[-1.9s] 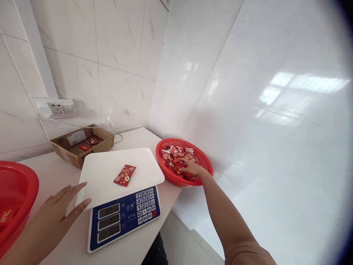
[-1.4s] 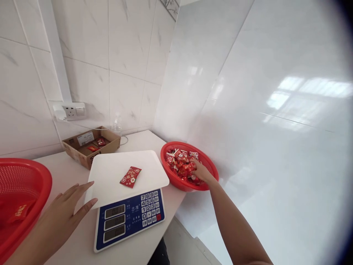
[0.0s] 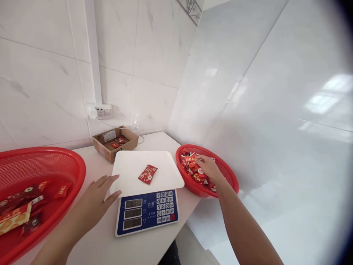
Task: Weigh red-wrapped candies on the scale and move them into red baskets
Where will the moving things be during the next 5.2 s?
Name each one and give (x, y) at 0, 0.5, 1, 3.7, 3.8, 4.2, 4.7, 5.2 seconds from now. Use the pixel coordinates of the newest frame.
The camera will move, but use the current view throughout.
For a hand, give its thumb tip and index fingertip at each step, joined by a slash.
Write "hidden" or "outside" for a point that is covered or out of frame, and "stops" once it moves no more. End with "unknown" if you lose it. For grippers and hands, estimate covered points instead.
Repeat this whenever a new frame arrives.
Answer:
small orange-red candy: (189, 159) (159, 160) (141, 165) stops
red packet with round white logo: hidden (169, 170) (161, 171) stops
slim dark red packet: hidden hidden hidden hidden hidden hidden (213, 152) (157, 165)
white and red snack packet: hidden hidden hidden hidden hidden hidden (207, 164) (169, 172)
right hand: (195, 160)/(191, 162) (160, 155)/(158, 157) (154, 155)/(153, 154) (199, 167)/(197, 161) (199, 167)/(197, 159) (196, 166)/(197, 165) (209, 153)/(214, 152) (158, 160)/(160, 159)

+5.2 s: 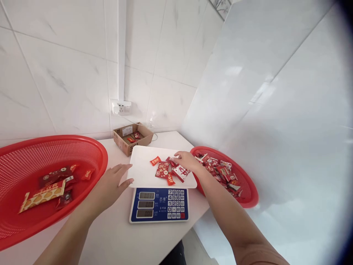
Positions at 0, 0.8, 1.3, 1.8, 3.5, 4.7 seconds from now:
white and red snack packet: (181, 172) (215, 184) (214, 185) (194, 171) (179, 172) (179, 172)
large red mesh basket: (49, 184) (49, 184) (49, 184) (49, 184) (16, 175) (57, 180)
left hand: (131, 177)/(131, 165) (130, 175)/(130, 163) (130, 175)/(130, 164) (131, 176)/(131, 164) (69, 175)/(61, 161) (164, 171)/(163, 163)
right hand: (173, 158)/(174, 157) (221, 169)/(221, 170) (213, 181)/(212, 180) (199, 168)/(195, 166) (200, 176)/(199, 180) (201, 177)/(198, 179)

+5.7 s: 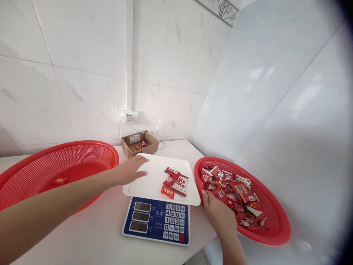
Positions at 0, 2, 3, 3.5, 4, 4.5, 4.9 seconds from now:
white and red snack packet: (180, 184) (180, 184) (186, 187) (130, 160) (86, 177) stops
red basket full of candies: (242, 199) (241, 199) (238, 197) (240, 201) (239, 198) (231, 194) (231, 194)
left hand: (147, 172)/(149, 161) (99, 169)/(100, 166) (187, 189)/(184, 181) (133, 159)/(131, 153) (99, 201)/(109, 183) (130, 183)/(134, 164) (139, 188)/(141, 175)
right hand: (204, 192)/(204, 195) (204, 193)/(204, 195) (204, 193)/(204, 196) (204, 193)/(205, 195) (205, 193)/(205, 196) (207, 190)/(205, 185) (226, 214)/(222, 194)

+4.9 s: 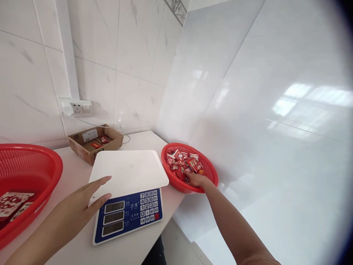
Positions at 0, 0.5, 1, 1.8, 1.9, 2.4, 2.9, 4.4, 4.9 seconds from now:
red candy packet with yellow label: hidden hidden (175, 154) (120, 173) stops
tiny red and white candy: hidden hidden hidden (148, 161) (149, 160) (145, 168) (146, 169) (132, 165) (132, 165)
small orange-red candy: hidden hidden hidden (137, 183) (137, 183) (137, 183) (137, 183) (137, 183) (136, 173)
left hand: (108, 192)/(107, 177) (104, 191)/(104, 176) (102, 189)/(103, 175) (97, 189)/(101, 173) (97, 189)/(101, 174) (97, 190)/(101, 173) (95, 190)/(99, 173) stops
right hand: (186, 185)/(183, 171) (184, 178)/(181, 176) (181, 151)/(180, 152) (143, 164)/(142, 162) (142, 162)/(141, 160) (138, 173)/(139, 167) (146, 170)/(145, 166) (147, 166)/(145, 160) (149, 172)/(142, 165)

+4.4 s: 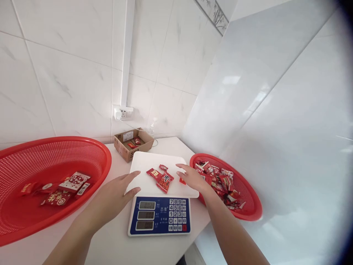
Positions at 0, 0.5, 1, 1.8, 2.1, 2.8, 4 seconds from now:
small orange-red candy: (183, 180) (174, 177) (168, 178) (173, 177) stops
right hand: (178, 172)/(175, 165) (178, 177)/(172, 170) (167, 182)/(162, 176) (180, 171)/(177, 167) (219, 177)/(215, 179) (219, 196)/(211, 191) (191, 183)/(185, 187)

